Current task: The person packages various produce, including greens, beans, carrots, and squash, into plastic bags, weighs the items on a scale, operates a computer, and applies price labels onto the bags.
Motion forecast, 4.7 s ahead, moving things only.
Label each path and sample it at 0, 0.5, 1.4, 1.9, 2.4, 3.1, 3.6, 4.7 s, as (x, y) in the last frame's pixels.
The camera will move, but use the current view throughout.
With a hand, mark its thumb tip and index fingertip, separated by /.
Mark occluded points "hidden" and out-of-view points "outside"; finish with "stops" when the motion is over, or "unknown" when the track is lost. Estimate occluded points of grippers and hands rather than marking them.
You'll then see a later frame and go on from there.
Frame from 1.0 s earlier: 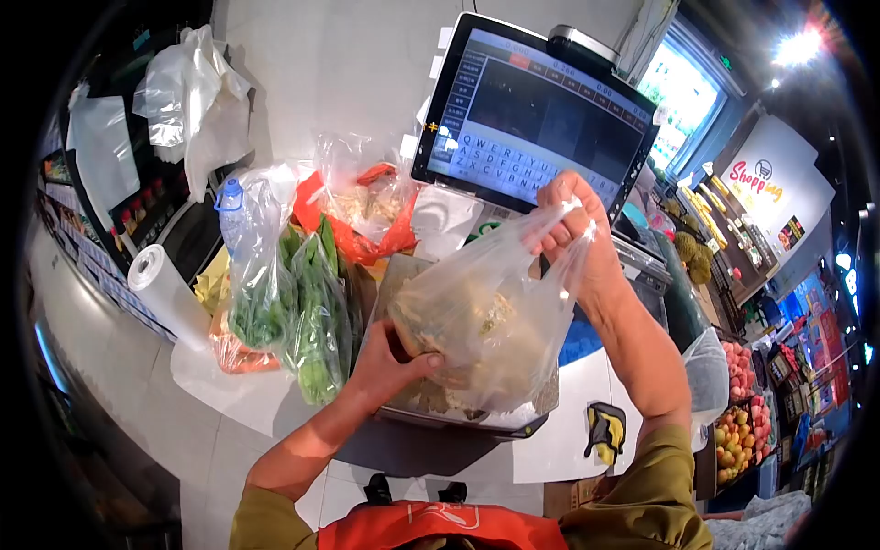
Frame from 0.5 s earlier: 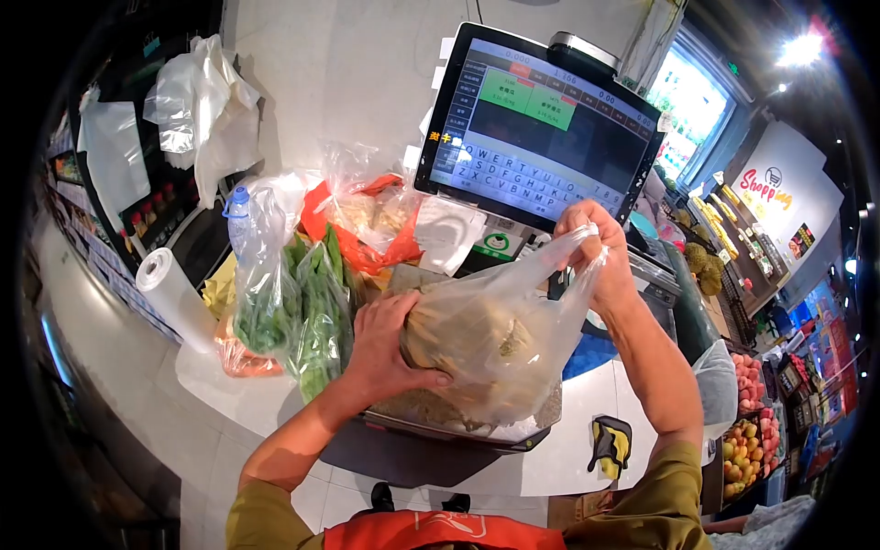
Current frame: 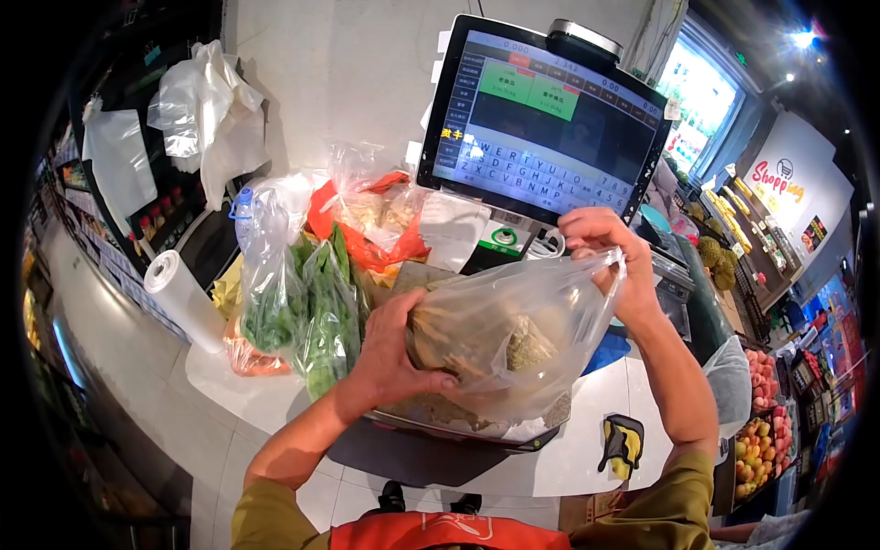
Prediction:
left hand: (449, 387)/(420, 293) (396, 360)/(370, 278) (325, 426)/(321, 422) stops
right hand: (570, 261)/(570, 226) (638, 335)/(633, 297) (617, 293)/(631, 271) (607, 287)/(621, 264) (605, 284)/(617, 262) (607, 290)/(618, 266) (618, 310)/(633, 286) (624, 322)/(636, 299)

